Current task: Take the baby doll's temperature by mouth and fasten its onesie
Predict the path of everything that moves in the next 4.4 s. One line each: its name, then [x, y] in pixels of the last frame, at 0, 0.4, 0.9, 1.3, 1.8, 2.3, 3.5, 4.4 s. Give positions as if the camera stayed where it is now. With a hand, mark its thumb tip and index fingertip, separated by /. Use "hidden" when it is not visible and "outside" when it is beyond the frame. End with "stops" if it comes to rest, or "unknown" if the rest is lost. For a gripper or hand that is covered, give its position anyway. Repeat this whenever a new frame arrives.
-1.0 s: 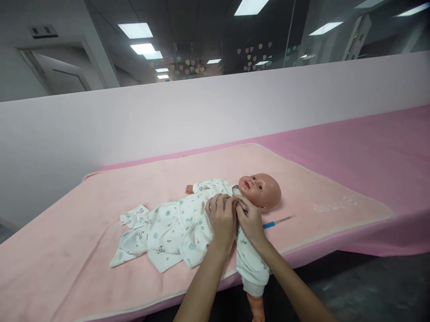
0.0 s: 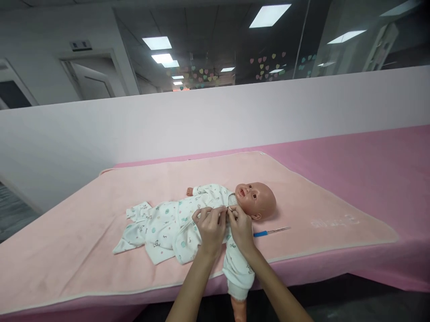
white patterned baby onesie: [194, 219] [194, 220] [194, 219] [190, 214] [190, 210] [190, 212] [192, 214] [197, 225]
left hand: [223, 210]/[225, 211] [223, 212]/[225, 213] [224, 215]/[228, 213] [211, 218]/[214, 210] [210, 219]/[213, 219] [208, 218]/[208, 217] [194, 225]/[198, 223] [188, 227]/[191, 223]
right hand: [229, 210]/[228, 214] [229, 210]/[227, 213] [229, 210]/[228, 213] [229, 210]/[229, 217] [227, 216]/[221, 209] [214, 217]/[211, 216] [201, 226]/[198, 228] [227, 219]/[224, 214]

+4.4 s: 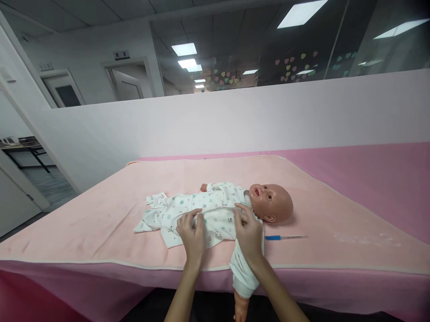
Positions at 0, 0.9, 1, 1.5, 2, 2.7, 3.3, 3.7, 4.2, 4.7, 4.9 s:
thermometer with blue tip: [285, 237] [281, 233] [281, 235] [286, 225] hidden hidden hidden hidden hidden hidden hidden
white patterned baby onesie: [208, 216] [220, 214] [218, 214] [214, 214] [210, 214] [211, 214] [214, 212] stops
left hand: [199, 216]/[202, 213] [236, 209]/[237, 203] [233, 199]/[232, 199] [224, 167]/[225, 169] [228, 169]/[226, 170] [204, 181]/[215, 174] [220, 180]/[217, 181] [221, 182]/[217, 188] [216, 186]/[212, 186] [213, 183]/[210, 189] [212, 184]/[210, 191]
right hand: [238, 215]/[235, 210] [302, 236]/[295, 232] [303, 237]/[295, 233] [314, 233]/[306, 229] [222, 186]/[225, 185] [238, 184]/[234, 185] [269, 182]/[267, 183] [278, 187]/[262, 188] [283, 187]/[262, 186] stops

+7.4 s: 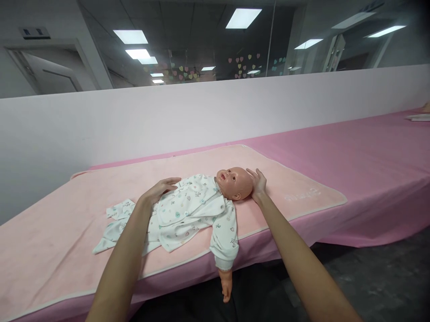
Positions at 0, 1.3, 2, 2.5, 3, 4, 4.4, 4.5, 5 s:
thermometer with blue tip: hidden hidden hidden hidden [199, 164] [222, 194] [250, 210] [249, 207] [249, 205]
left hand: [178, 188]/[180, 180] [178, 178]/[177, 176] unknown
right hand: [254, 169]/[242, 170] [246, 170]/[232, 172] [248, 172]/[242, 174] [198, 183]/[198, 190] [215, 157]/[216, 164] [249, 185]/[249, 194] [265, 207]/[274, 215] [264, 207]/[276, 214] [260, 199]/[269, 205]

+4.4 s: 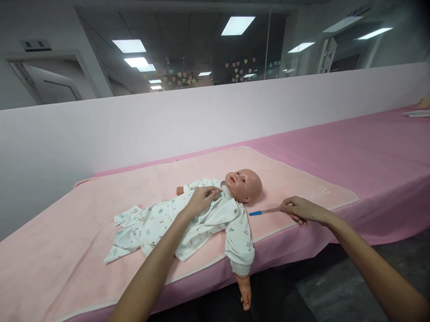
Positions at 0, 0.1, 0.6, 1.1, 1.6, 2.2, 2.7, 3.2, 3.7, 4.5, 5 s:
right hand: [278, 207]/[288, 215] [277, 208]/[290, 215] [273, 200]/[281, 205] [239, 211]/[233, 206] [228, 200]/[221, 199] [221, 195]/[218, 192] [220, 194]/[218, 192] [219, 196]/[217, 193] [224, 193]/[218, 193] [221, 195]/[220, 194] [222, 197]/[218, 196]

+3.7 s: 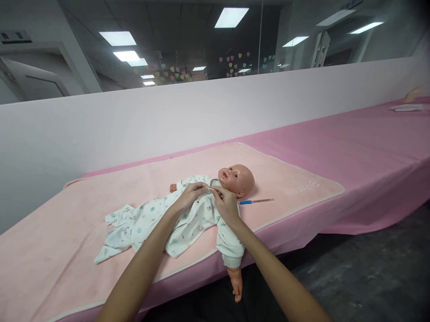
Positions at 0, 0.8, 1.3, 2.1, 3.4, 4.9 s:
left hand: [210, 188]/[211, 192] [212, 193]/[212, 186] [210, 192]/[212, 186] [195, 201]/[202, 191] [203, 206]/[206, 205] [200, 201]/[199, 204]
right hand: [215, 190]/[209, 189] [213, 192]/[211, 191] [213, 194]/[209, 193] [202, 205]/[194, 199] [210, 201]/[205, 204] [203, 198]/[201, 198]

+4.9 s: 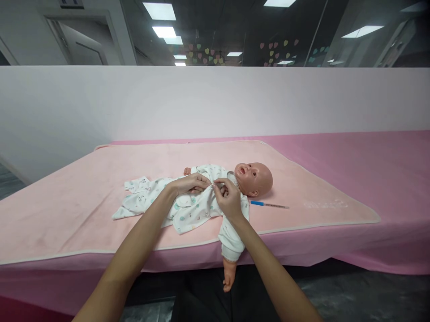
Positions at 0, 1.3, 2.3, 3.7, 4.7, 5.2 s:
left hand: [213, 188]/[210, 191] [212, 190]/[214, 191] [210, 186]/[210, 188] [211, 192]/[215, 186] [203, 202]/[195, 202] [202, 208]/[198, 205]
right hand: [216, 186]/[214, 185] [218, 188]/[214, 186] [212, 188]/[212, 187] [213, 187]/[211, 184] [208, 196]/[197, 189] [203, 198]/[199, 196]

